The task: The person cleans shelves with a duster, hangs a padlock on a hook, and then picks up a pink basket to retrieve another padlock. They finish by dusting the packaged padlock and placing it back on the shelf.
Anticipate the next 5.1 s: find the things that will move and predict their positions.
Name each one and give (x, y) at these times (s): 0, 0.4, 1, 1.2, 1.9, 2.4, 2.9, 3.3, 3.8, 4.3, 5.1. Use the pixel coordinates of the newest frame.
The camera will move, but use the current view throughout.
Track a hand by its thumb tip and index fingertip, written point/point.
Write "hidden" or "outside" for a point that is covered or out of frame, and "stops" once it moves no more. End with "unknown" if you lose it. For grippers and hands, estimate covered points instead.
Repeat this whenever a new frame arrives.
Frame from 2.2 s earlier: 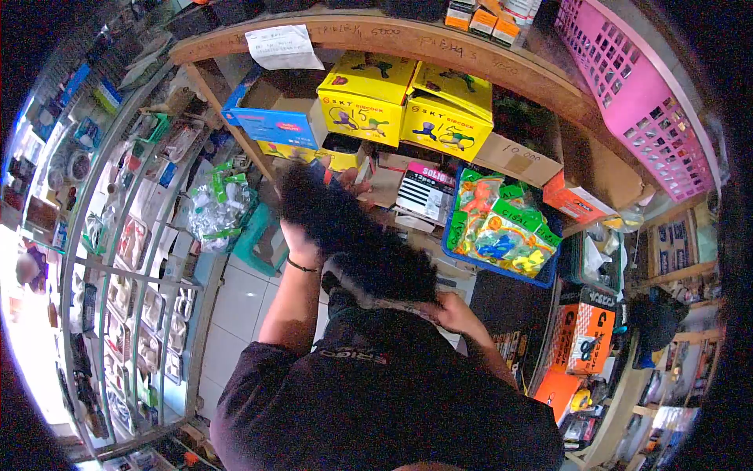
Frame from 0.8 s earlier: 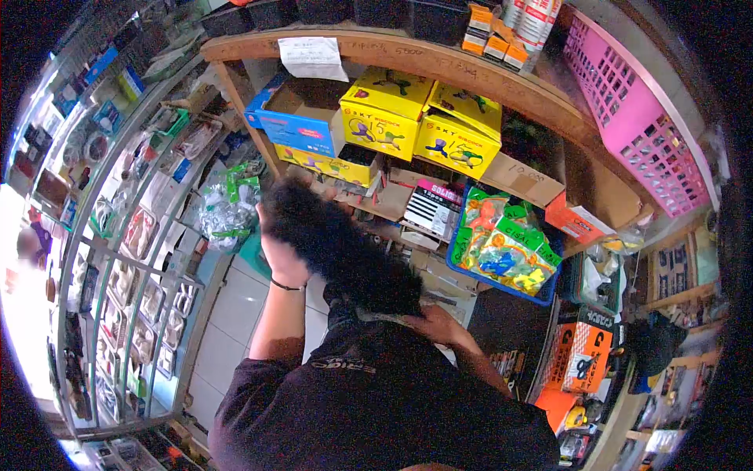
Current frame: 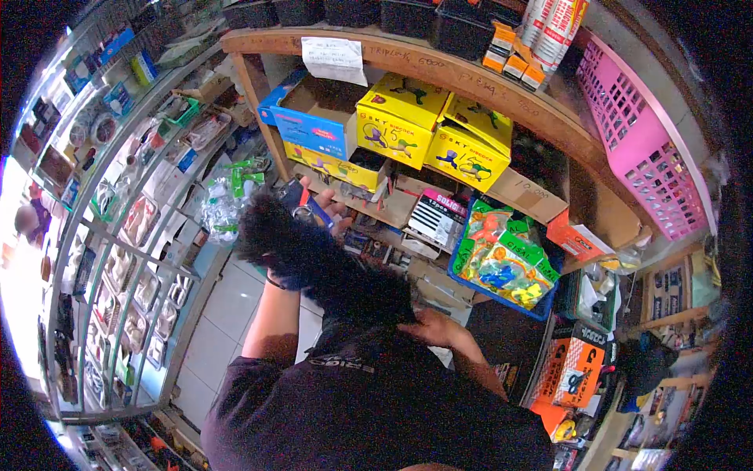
black feather duster: (329, 268) (364, 249) (393, 256) (392, 257) (391, 241) (428, 240) (415, 234) (399, 234) (418, 230) (423, 232) (412, 242)
brass padlock in dark blue package: (305, 211) (315, 231) (348, 221) (365, 208) (418, 170) (414, 170) (420, 170) (425, 170) (390, 164) (395, 170) (409, 174)
left hand: (282, 201)/(312, 181) (275, 203)/(317, 182) (308, 193)/(365, 177) (343, 179)/(403, 176) (401, 146)/(435, 159) (402, 141)/(428, 151) (400, 135)/(436, 148) (408, 137)/(442, 147) (383, 134)/(417, 143) (392, 136)/(430, 147) (392, 134)/(429, 144)
right hand: (399, 331)/(408, 329) (414, 328)/(418, 329) (422, 341)/(424, 349) (422, 348)/(424, 352) (389, 328)/(391, 351) (367, 315)/(356, 342) (367, 314)/(353, 340) (359, 315)/(351, 334) (365, 310)/(352, 335) (369, 312)/(355, 339) (365, 322)/(353, 347)

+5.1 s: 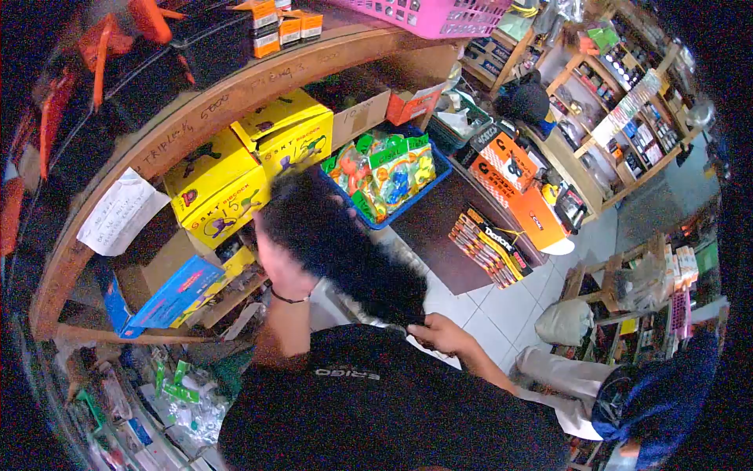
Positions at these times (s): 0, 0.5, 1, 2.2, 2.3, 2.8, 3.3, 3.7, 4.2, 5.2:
black feather duster: (345, 251) (342, 275) (331, 281) (309, 248) (286, 299) (263, 300) (275, 283) (307, 334) (318, 390) (279, 347)
brass padlock in dark blue package: (300, 219) (310, 212) (300, 217) (229, 267) (220, 260) (228, 299) (239, 339) (253, 370) (273, 461) hidden
left hand: (259, 211)/(303, 179) (277, 208)/(320, 187) (267, 205)/(305, 188) (188, 261)/(213, 219) (186, 268)/(217, 226) (174, 346)/(172, 294) (207, 377)/(191, 313) (247, 412)/(225, 348) outside/(232, 454) outside/(218, 439)
right hand: (407, 327)/(424, 345) (411, 333)/(426, 348) (407, 339)/(423, 352) (382, 326)/(398, 335) (375, 328)/(395, 330) (369, 305)/(383, 297) (388, 279)/(396, 275) (400, 280)/(408, 262) (399, 314)/(402, 293) (391, 309)/(397, 301)

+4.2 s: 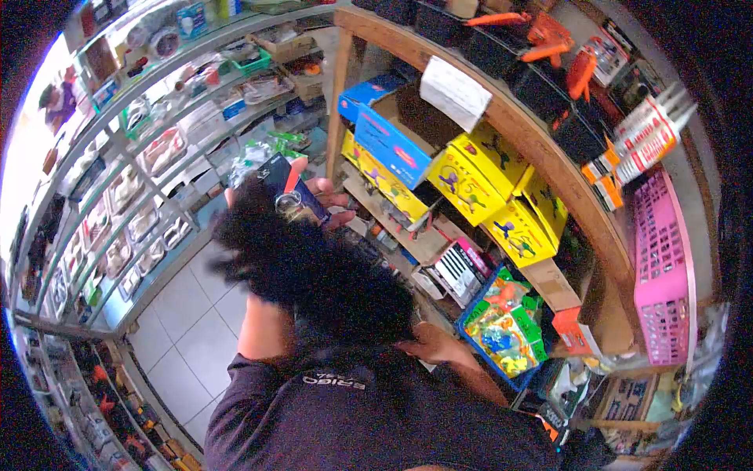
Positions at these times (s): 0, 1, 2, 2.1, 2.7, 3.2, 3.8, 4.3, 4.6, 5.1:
black feather duster: (315, 273) (362, 235) (456, 329) (478, 343) (476, 349) (446, 310) (432, 284) (431, 285) (421, 277) (426, 277)
brass padlock in dark blue package: (291, 198) hidden (535, 305) hidden hidden hidden (497, 243) (507, 239) (496, 224) (497, 209)
left hand: (230, 192)/(304, 160) (259, 181)/(330, 149) (520, 267)/(551, 298) (537, 281)/(561, 311) (539, 278)/(556, 311) (508, 233)/(534, 264) (497, 211)/(523, 241) (508, 222)/(528, 244) (489, 195)/(519, 227) (488, 180)/(524, 212)
right hand: (397, 346)/(414, 350) (405, 336)/(409, 344) (435, 416)/(426, 428) (429, 421)/(418, 436) (403, 409)/(387, 422) (387, 374)/(366, 390) (384, 358)/(370, 379) (391, 360)/(383, 382) (397, 357)/(387, 376) (392, 354)/(387, 378)

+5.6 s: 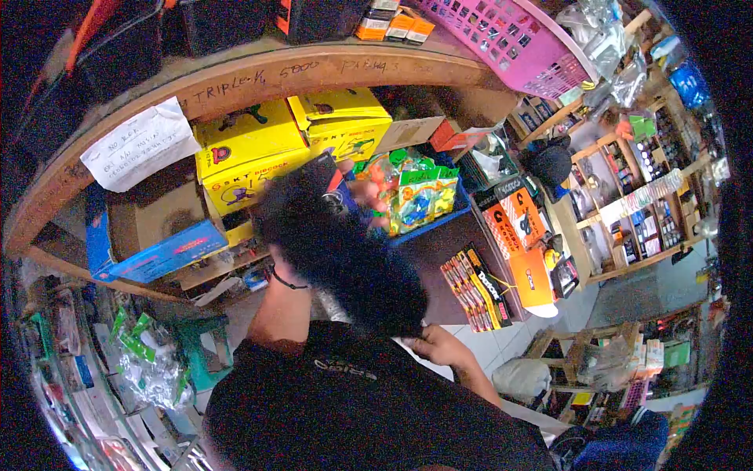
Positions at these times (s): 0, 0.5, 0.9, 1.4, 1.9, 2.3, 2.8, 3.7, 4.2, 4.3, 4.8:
black feather duster: (347, 259) (353, 238) (324, 278) (315, 282) (327, 274) (356, 241) (358, 235) (312, 279) (314, 275) (322, 264) (333, 274)
brass padlock in dark blue package: (327, 194) (314, 198) (301, 203) (301, 206) (305, 206) (295, 212) (284, 220) (296, 213) (285, 217) (288, 216) (327, 206)
left hand: (279, 182)/(342, 159) (260, 185)/(316, 158) (248, 188)/(330, 171) (254, 189)/(325, 171) (265, 185)/(324, 163) (253, 188)/(311, 162) (243, 189)/(298, 161) (245, 195)/(320, 177) (235, 198)/(309, 181) (230, 207)/(304, 187) (301, 182)/(350, 165)
right hand: (406, 341)/(415, 351) (398, 339)/(411, 353) (394, 342)/(409, 349) (390, 339)/(405, 350) (393, 341)/(408, 352) (393, 339)/(403, 348) (387, 336)/(398, 352) (385, 338)/(398, 347) (372, 347)/(389, 354) (385, 329)/(396, 339) (407, 325)/(415, 331)

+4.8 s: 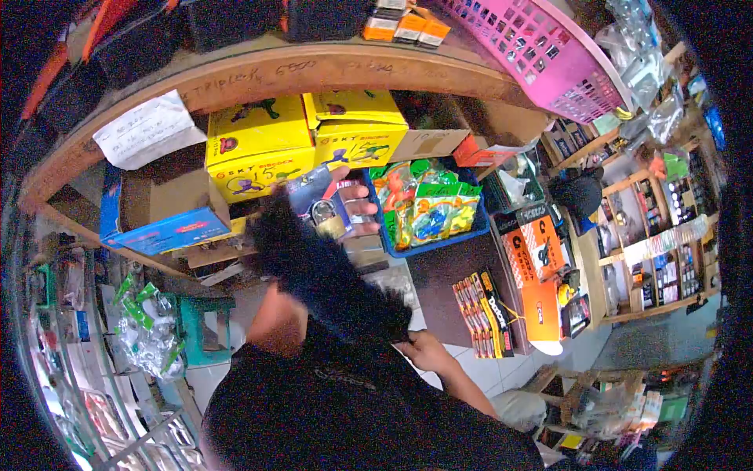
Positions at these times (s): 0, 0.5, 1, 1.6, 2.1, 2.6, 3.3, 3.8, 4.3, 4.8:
black feather duster: (329, 277) (383, 267) (403, 248) (389, 242) (398, 196) (543, 43) outside outside (606, 16) (553, 30)
left hand: (296, 181)/(349, 170) (357, 206)/(417, 184) (359, 180)/(407, 164) (348, 166)/(416, 153) (322, 112)/(444, 89) unknown
right hand: (394, 341)/(403, 348) (432, 346)/(432, 349) (439, 336)/(443, 344) (428, 332)/(433, 336) (429, 322)/(426, 322) (501, 257)/(491, 270) (523, 248)/(515, 213) (536, 257)/(525, 220) (539, 249)/(529, 216) (520, 271)/(510, 239)

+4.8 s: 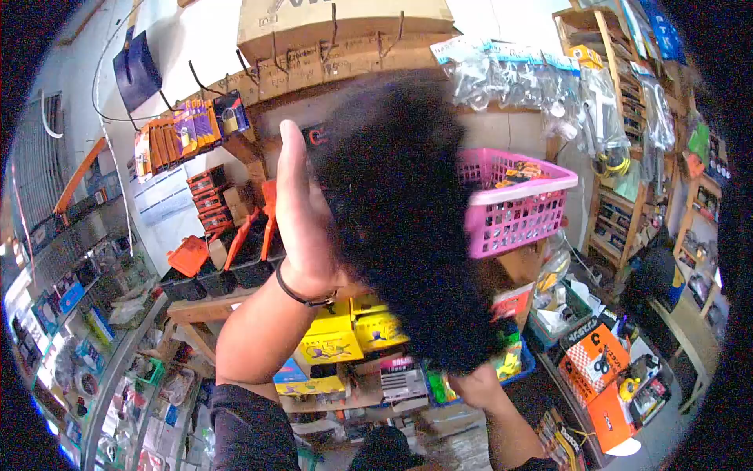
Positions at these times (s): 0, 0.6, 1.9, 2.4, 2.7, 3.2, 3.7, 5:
black feather duster: (409, 224) (418, 380) (351, 402) (353, 412) (354, 419) (323, 437) (328, 440) (394, 409)
brass padlock in dark blue package: (321, 177) (334, 341) (272, 377) (272, 384) (267, 388) (269, 387) (276, 390) (329, 396)
left hand: (310, 106)/(436, 96) (304, 311)/(359, 308) (258, 360)/(279, 351) (255, 366)/(281, 356) (255, 370)/(275, 360) (253, 372)/(278, 366) (259, 375)/(283, 374) (304, 376)/(338, 363)
right hand: (445, 376)/(432, 357) (403, 461)/outside outside outside outside outside outside outside

